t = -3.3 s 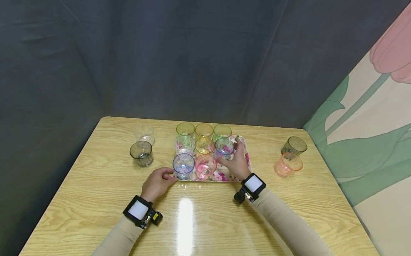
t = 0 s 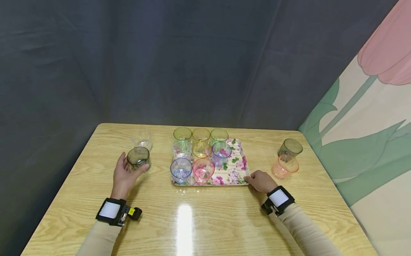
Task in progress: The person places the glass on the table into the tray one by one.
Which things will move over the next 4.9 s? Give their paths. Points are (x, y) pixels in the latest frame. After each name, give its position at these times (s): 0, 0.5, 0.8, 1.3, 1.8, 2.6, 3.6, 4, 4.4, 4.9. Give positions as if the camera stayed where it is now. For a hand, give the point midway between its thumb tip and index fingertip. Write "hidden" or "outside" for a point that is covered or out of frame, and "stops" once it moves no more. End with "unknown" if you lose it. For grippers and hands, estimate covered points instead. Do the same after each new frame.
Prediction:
smoky gray glass: (139, 159) (140, 159) (140, 159) (146, 157) (162, 157) (201, 177) (222, 167) (238, 163) (237, 166) (231, 169)
left hand: (139, 158) (143, 159) (144, 159) (149, 156) (166, 156) (200, 176) (169, 157) (168, 170) (175, 177) (176, 178)
right hand: (253, 183) (253, 183) (253, 183) (254, 181) (253, 150) (218, 155) (228, 165) (243, 161) (241, 164) (236, 168)

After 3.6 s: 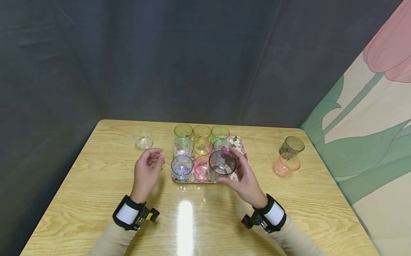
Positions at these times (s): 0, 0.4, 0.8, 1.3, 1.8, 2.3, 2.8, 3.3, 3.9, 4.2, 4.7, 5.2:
smoky gray glass: (222, 166) (239, 161) (238, 164) (232, 167) (228, 167) stops
left hand: (169, 155) (169, 167) (175, 174) (177, 175) (178, 176) (178, 176) (178, 176) (178, 177) (178, 176) (175, 174) (154, 141) (139, 120)
right hand: (229, 164) (244, 159) (242, 163) (237, 166) (232, 167) (230, 168) (244, 159) (257, 173) (256, 180) stops

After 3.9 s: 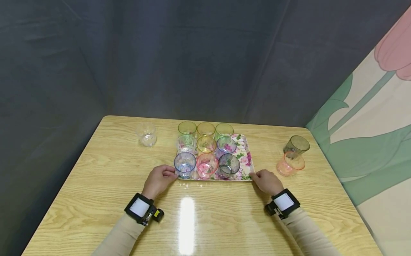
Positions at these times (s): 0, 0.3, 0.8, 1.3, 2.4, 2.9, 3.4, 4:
clear glass: (147, 135) (147, 135) (147, 135) (147, 135) (147, 135) (145, 132) (150, 128) (190, 142)
left hand: (181, 174) (179, 171) (158, 138) (143, 117) (153, 131) (151, 128) (157, 125) (194, 141)

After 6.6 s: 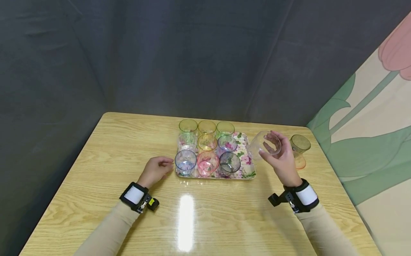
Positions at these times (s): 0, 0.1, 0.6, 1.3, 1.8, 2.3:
clear glass: hidden (266, 143) (255, 133) (244, 134) stops

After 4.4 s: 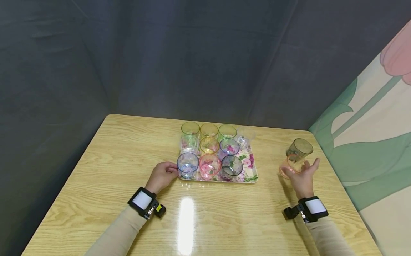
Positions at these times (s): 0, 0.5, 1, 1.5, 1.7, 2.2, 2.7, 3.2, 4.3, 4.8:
peach-pink glass: (292, 166) (292, 167) (289, 161) (275, 153) (268, 152) (253, 150) (249, 151) stops
right hand: (307, 162) (299, 163) (293, 159) (280, 151) (272, 149) (258, 149) (253, 150) (252, 150) (252, 149) (275, 134)

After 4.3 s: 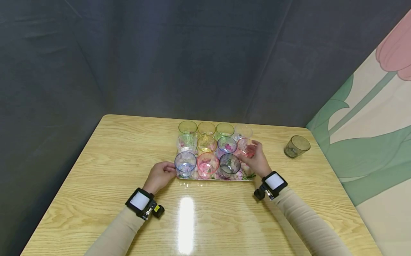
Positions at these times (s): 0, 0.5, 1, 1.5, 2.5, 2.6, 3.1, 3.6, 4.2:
olive-brown glass: (297, 146) (297, 146) (297, 146) (297, 146) (298, 148) (297, 147) (289, 149) (271, 157) (256, 164)
right hand: (250, 147) (272, 132) (328, 109) (320, 134) (304, 143) (304, 143) (295, 145) (274, 155) (259, 164)

